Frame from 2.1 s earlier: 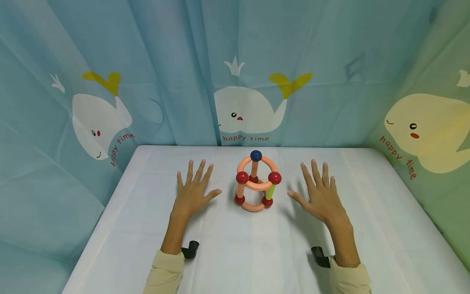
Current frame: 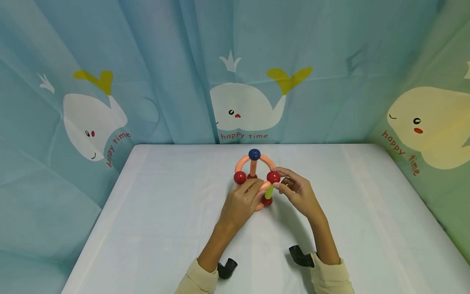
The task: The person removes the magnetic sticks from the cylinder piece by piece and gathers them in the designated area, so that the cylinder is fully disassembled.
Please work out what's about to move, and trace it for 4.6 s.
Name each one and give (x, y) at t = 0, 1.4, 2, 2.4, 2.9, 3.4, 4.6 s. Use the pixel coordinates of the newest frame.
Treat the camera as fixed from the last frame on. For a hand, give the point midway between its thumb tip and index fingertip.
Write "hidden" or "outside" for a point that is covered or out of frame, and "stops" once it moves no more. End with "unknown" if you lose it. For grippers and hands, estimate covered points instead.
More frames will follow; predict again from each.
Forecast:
curved peach magnetic stick: (259, 188) (247, 191) (247, 192) (248, 192) (265, 193) (267, 193) (268, 188)
red magnetic ball: (240, 177) (240, 177) (240, 177) (241, 177) (254, 182) stops
straight peach magnetic stick: (239, 190) (239, 190) (239, 190) (240, 190) (252, 195) stops
left hand: (274, 189) (257, 181) (243, 172) (245, 173) (251, 179) (263, 185) (265, 185)
right hand: (283, 178) (283, 179) (274, 199) (274, 199) (278, 186) (278, 180) (269, 188)

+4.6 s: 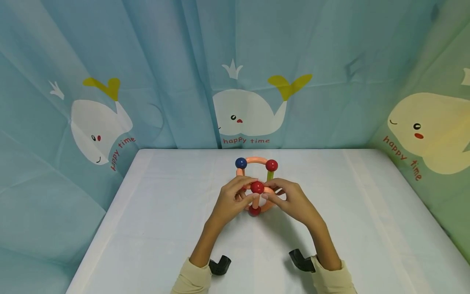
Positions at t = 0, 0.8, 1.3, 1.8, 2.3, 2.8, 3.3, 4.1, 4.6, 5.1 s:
curved peach magnetic stick: (269, 192) (271, 192) (272, 193) (281, 190) (296, 191) stops
right hand: (271, 192) (273, 192) (274, 193) (283, 189) (299, 182) (303, 190) (306, 194) (306, 191) (307, 190) (311, 186)

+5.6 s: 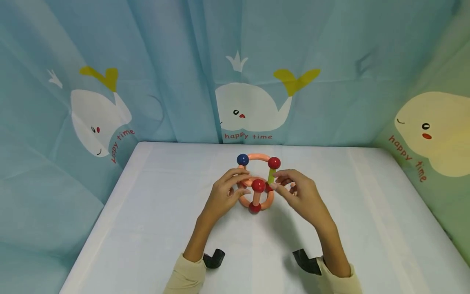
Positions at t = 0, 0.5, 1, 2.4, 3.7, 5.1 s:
curved peach magnetic stick: (247, 180) (247, 180) (247, 182) (246, 191) (246, 194) (236, 188)
left hand: (260, 185) (260, 184) (260, 185) (264, 194) (262, 196) (275, 200)
right hand: (283, 182) (263, 190) (261, 210) (274, 192) stops

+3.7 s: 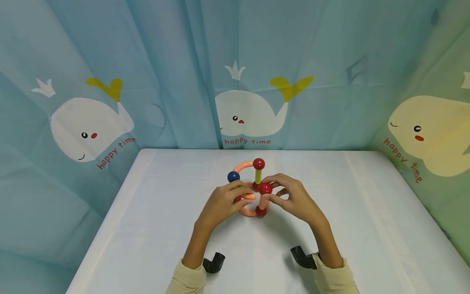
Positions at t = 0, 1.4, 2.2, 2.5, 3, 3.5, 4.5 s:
red magnetic ball: (265, 189) (263, 190) (264, 190) (264, 190) (265, 190) (270, 182) (271, 153)
curved peach magnetic stick: (245, 195) (236, 190) stops
left hand: (262, 198) (274, 201) stops
right hand: (273, 191) (271, 192) (269, 192) (269, 192) (271, 191) (277, 184) (280, 154)

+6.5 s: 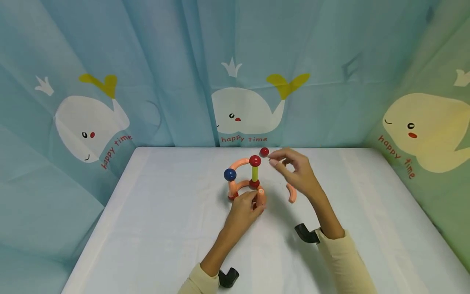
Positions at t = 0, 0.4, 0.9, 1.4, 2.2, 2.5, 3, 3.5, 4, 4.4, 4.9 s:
straight peach magnetic stick: (261, 198) (261, 198) (267, 198) (272, 197) (273, 196) (276, 195) (289, 186) (336, 187) (359, 197) stops
right hand: (280, 160) (265, 196) (275, 197) (275, 203) (275, 202) (278, 202) (292, 190) (344, 190) (370, 201) stops

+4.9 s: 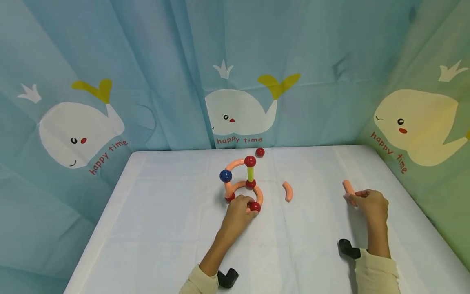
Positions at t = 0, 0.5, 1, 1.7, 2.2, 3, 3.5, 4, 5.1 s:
curved peach magnetic stick: (228, 189) (228, 189) (230, 191) (231, 194) (248, 204) (254, 206) (254, 203) (257, 202) (260, 202)
left hand: (265, 209) (267, 207) (258, 183) (229, 172) (240, 185) (256, 200) stops
right hand: (363, 197) (348, 176) (278, 190) (265, 206) (267, 195) (265, 183) (259, 202) stops

